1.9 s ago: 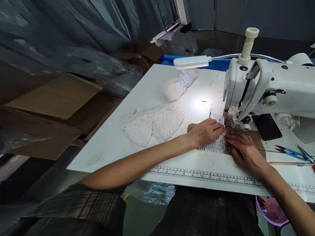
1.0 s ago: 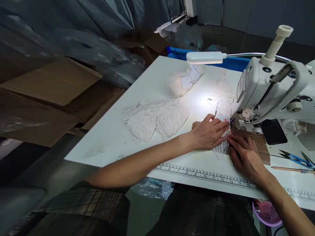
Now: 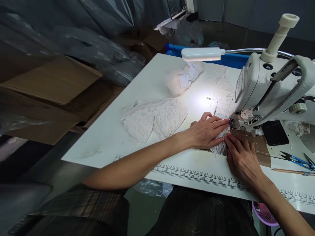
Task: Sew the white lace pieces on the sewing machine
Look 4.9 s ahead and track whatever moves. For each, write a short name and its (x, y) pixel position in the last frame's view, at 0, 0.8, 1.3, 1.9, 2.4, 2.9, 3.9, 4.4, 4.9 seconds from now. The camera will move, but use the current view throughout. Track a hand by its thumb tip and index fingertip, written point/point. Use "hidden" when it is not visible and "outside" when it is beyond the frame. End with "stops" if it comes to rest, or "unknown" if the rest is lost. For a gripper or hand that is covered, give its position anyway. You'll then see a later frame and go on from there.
white lace piece: (220, 134) (222, 131) (222, 132) (222, 131) (221, 132) (220, 133) (221, 134) (224, 131) (223, 127)
left hand: (224, 138)/(228, 127) (224, 138)/(230, 127) (224, 138)/(230, 127) (226, 136)/(231, 124) (223, 138)/(228, 126) (219, 138)/(220, 138) (218, 135)/(222, 134) (222, 136)/(223, 138) (222, 139)/(226, 139)
right hand: (230, 150)/(223, 137) (242, 130)/(237, 129) (236, 137)/(229, 131) (236, 137)/(229, 129) (246, 135)/(237, 129) (229, 153)/(219, 146) (230, 154)/(221, 146) (239, 145)/(227, 141) (236, 138)/(227, 131)

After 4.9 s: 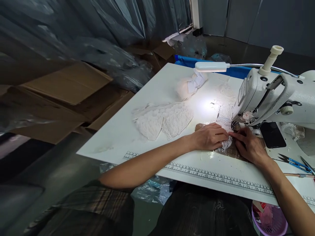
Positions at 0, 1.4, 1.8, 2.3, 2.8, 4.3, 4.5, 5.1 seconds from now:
left hand: (224, 140)/(227, 140) (226, 142)/(224, 142) (226, 137)/(227, 138) (228, 144)/(223, 145) (226, 144)/(223, 146) (228, 136)/(225, 137) (227, 135)/(224, 138) (228, 142)/(227, 142)
right hand: (237, 140)/(228, 134) (238, 140)/(229, 132) (244, 134)/(236, 129) (238, 139)/(230, 132) (238, 141)/(229, 135) (245, 134)/(241, 129) (244, 135)/(239, 130) (238, 140)/(230, 132)

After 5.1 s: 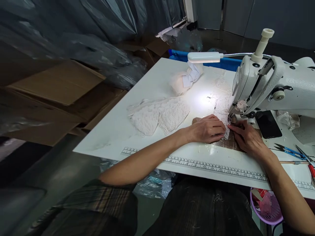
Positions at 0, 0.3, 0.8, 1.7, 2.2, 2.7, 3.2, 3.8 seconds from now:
white lace piece: (222, 118) (222, 117) (222, 114) (219, 113) (219, 111) (219, 108) (219, 106) (217, 106)
left hand: (225, 135)/(224, 135) (225, 134)/(221, 136) (224, 141)/(219, 138) (221, 141)/(223, 133) (222, 137)/(225, 129) (223, 135)/(227, 124) (224, 134)/(227, 120) (227, 134)/(218, 118)
right hand: (235, 132)/(227, 125) (235, 132)/(226, 126) (234, 135)/(225, 130) (233, 131)/(226, 124) (234, 133)/(226, 125) (234, 131)/(227, 124) (242, 119)/(238, 127) (242, 122)/(240, 124)

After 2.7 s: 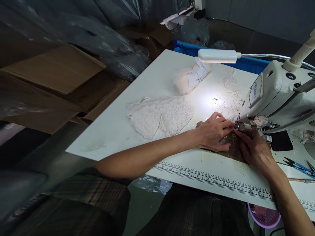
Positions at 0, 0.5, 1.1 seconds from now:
left hand: (230, 144)/(234, 131) (231, 143)/(235, 127) (234, 143)/(225, 124)
right hand: (242, 141)/(234, 131) (253, 130)/(247, 135) (253, 133)/(249, 132)

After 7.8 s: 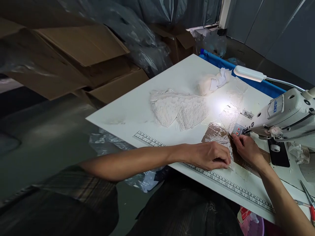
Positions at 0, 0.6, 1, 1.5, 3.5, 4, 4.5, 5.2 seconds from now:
white lace piece: (217, 148) (210, 159) (209, 157) stops
white lace piece: (227, 115) (227, 115) (227, 115) (232, 120) (225, 136) (225, 134) (230, 139) (235, 137)
blue thread snips: (235, 137) (240, 146) (228, 136) (264, 167) (283, 181) stops
left hand: (228, 169)/(229, 172) (219, 178)/(220, 172) (217, 174)/(219, 170) (239, 118)/(234, 117) (241, 130)/(239, 133) (239, 118)/(237, 121) (236, 135)/(234, 136) (235, 140)/(241, 140)
right hand: (230, 132)/(238, 146) (239, 144)/(242, 159) (226, 134)/(232, 147) (264, 170)/(262, 172) unknown

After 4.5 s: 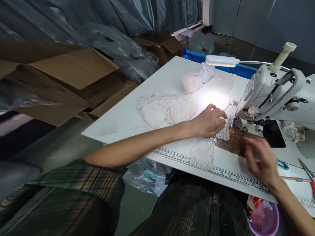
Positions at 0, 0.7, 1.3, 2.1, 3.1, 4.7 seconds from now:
white lace piece: (221, 130) (226, 127) (227, 116) (227, 112) (229, 110) (213, 110)
left hand: (225, 125)/(224, 126) (225, 130)/(233, 129) (229, 122)/(232, 119) (229, 118)/(233, 121) (229, 120)/(233, 120) (211, 117)/(215, 117)

